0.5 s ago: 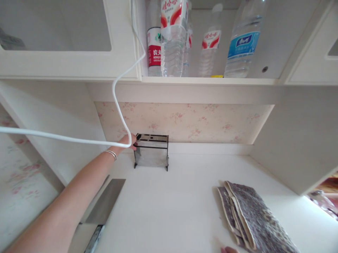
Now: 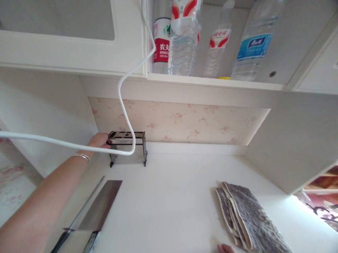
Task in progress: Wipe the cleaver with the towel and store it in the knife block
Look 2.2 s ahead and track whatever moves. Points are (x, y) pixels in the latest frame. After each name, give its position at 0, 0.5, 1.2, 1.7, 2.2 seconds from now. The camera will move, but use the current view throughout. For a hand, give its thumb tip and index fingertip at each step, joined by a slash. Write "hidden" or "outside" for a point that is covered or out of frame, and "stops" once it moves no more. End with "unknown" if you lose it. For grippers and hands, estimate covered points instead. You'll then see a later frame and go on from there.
gray patterned towel: (249, 218) (249, 218) (247, 232) (223, 245) (222, 243)

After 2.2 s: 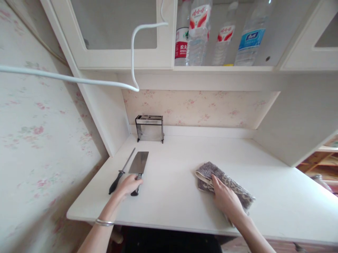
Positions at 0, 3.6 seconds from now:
gray patterned towel: (224, 188) (174, 183)
right hand: (219, 192)/(212, 175) (179, 187)/(177, 179)

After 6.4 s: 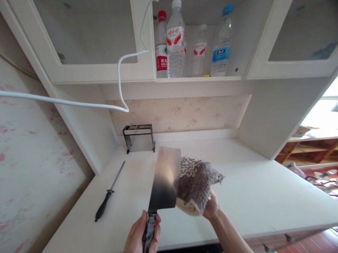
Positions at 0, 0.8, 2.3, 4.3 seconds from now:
steel cleaver with dark handle: (164, 188) hidden hidden (169, 183)
gray patterned towel: (195, 184) (176, 208) (204, 190) (204, 184)
right hand: (200, 186)/(193, 187) (175, 208)/(175, 194) (210, 188)/(203, 190) (214, 182)/(208, 182)

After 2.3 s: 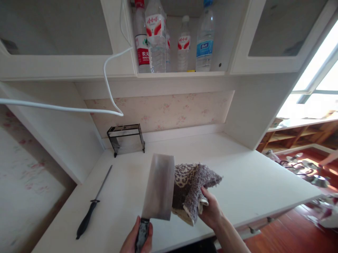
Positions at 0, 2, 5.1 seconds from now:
steel cleaver with dark handle: hidden (157, 186) (172, 218)
honing rod with black handle: (96, 200) (96, 200) (111, 193)
gray patterned towel: (193, 189) (193, 182) (164, 183)
right hand: (199, 186)/(192, 189) (202, 179)/(197, 180) (171, 181)/(166, 185)

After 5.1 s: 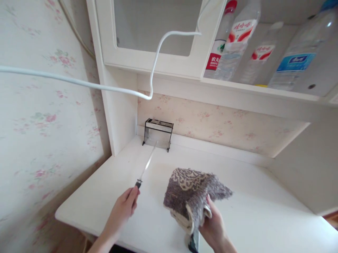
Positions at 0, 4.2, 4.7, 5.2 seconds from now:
honing rod with black handle: (141, 177) (171, 197) (168, 195) (180, 181)
gray patterned towel: (193, 195) hidden hidden (189, 233)
right hand: (202, 198)/(193, 198) (162, 215)/(166, 218) (170, 205)/(170, 216) (204, 213)/(199, 206)

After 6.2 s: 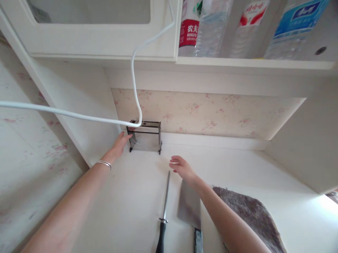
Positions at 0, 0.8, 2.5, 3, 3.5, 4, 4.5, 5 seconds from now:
steel cleaver with dark handle: (190, 211) (190, 211) (190, 211) (192, 216) (203, 197) (220, 128) (196, 117) (193, 118)
metal knife block with black frame: (145, 137) (146, 137) (183, 144) stops
right hand: (171, 164)/(172, 159) (152, 137)/(155, 129) (210, 230)/(203, 229) outside/(192, 252) (217, 214)/(217, 212) (238, 121)/(236, 121) (207, 102)/(210, 107) (202, 98)/(206, 103)

